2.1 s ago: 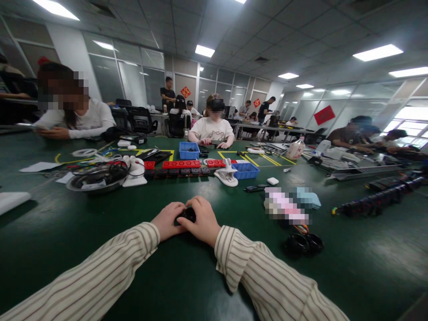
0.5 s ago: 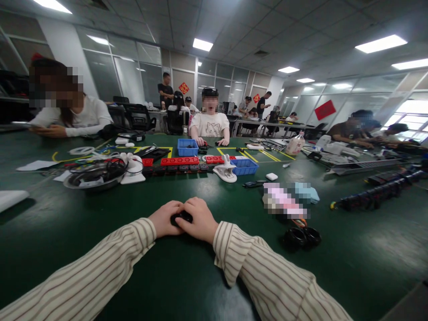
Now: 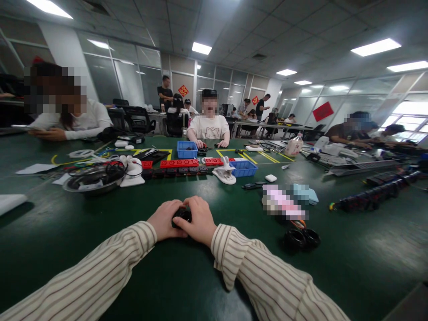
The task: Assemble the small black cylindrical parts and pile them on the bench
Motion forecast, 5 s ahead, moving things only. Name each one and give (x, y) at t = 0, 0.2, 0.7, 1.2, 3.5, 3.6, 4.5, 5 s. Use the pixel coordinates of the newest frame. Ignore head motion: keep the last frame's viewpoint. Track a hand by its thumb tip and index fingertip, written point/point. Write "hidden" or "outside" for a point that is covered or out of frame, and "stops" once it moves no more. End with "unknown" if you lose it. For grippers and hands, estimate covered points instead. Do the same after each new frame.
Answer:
small black cylindrical part: (182, 217) (183, 218) (178, 224) (183, 218) hidden hidden (183, 220) (179, 221)
right hand: (174, 219)/(182, 208) (174, 220)/(183, 213) (178, 224)/(174, 225) (177, 217)/(184, 211) (161, 235)/(160, 231) (163, 237)/(163, 234) (172, 224)/(177, 212) (180, 224)/(176, 224)

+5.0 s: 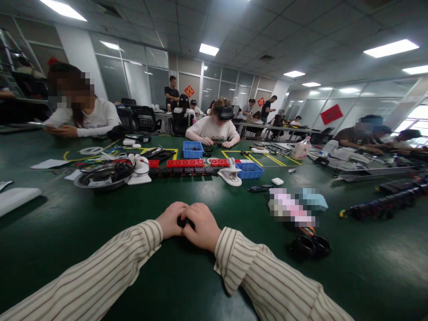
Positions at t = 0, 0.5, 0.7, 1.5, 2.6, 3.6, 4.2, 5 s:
left hand: (186, 230)/(190, 219) (189, 232)/(192, 208) (190, 237)/(193, 211) unknown
right hand: (186, 225)/(182, 224) (183, 221)/(184, 208) (185, 216)/(191, 206) (183, 227)/(180, 216) (182, 226)/(180, 216) (183, 224)/(182, 213) (185, 226)/(180, 223) (182, 223)/(186, 216)

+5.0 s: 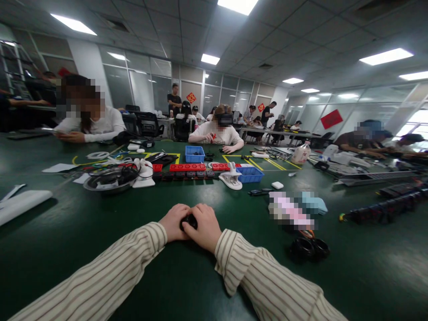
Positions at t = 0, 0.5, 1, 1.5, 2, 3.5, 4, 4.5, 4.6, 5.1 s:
right hand: (185, 224)/(188, 218) (185, 227)/(183, 217) (186, 225)/(187, 218) (188, 221)/(184, 213) (182, 226)/(185, 223) (192, 221)/(183, 216) (194, 211)/(197, 217) (188, 228)/(181, 220) (189, 229)/(180, 219) (186, 219)/(192, 215)

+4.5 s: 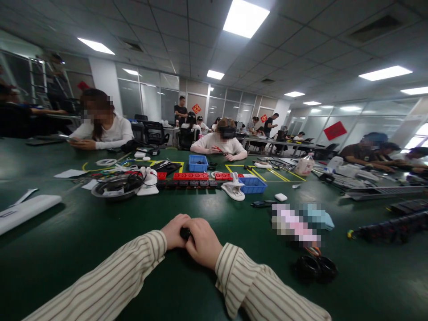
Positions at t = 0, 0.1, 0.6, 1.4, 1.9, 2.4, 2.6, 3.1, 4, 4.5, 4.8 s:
right hand: (190, 239)/(183, 230) (191, 239)/(182, 228) (188, 229)/(194, 225) (187, 229)/(193, 217) (192, 233)/(188, 226) (191, 226)/(194, 217) (191, 226)/(196, 214) (193, 232)/(187, 227) (191, 229)/(191, 224) (190, 227)/(194, 215) (188, 230)/(192, 223)

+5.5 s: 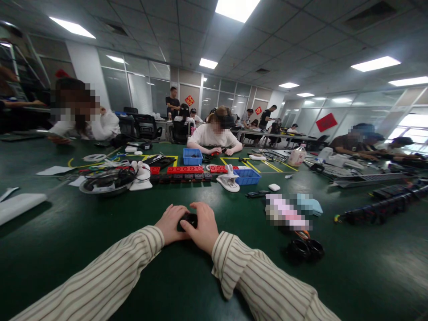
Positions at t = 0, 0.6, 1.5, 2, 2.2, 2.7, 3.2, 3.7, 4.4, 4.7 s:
right hand: (183, 222)/(189, 209) (190, 226)/(181, 223) (188, 224)/(182, 220) (185, 219)/(191, 211) (186, 219)/(187, 215) (185, 222)/(184, 211) (184, 221)/(186, 215) (186, 222)/(186, 208) (187, 224)/(184, 217) (186, 226)/(182, 211)

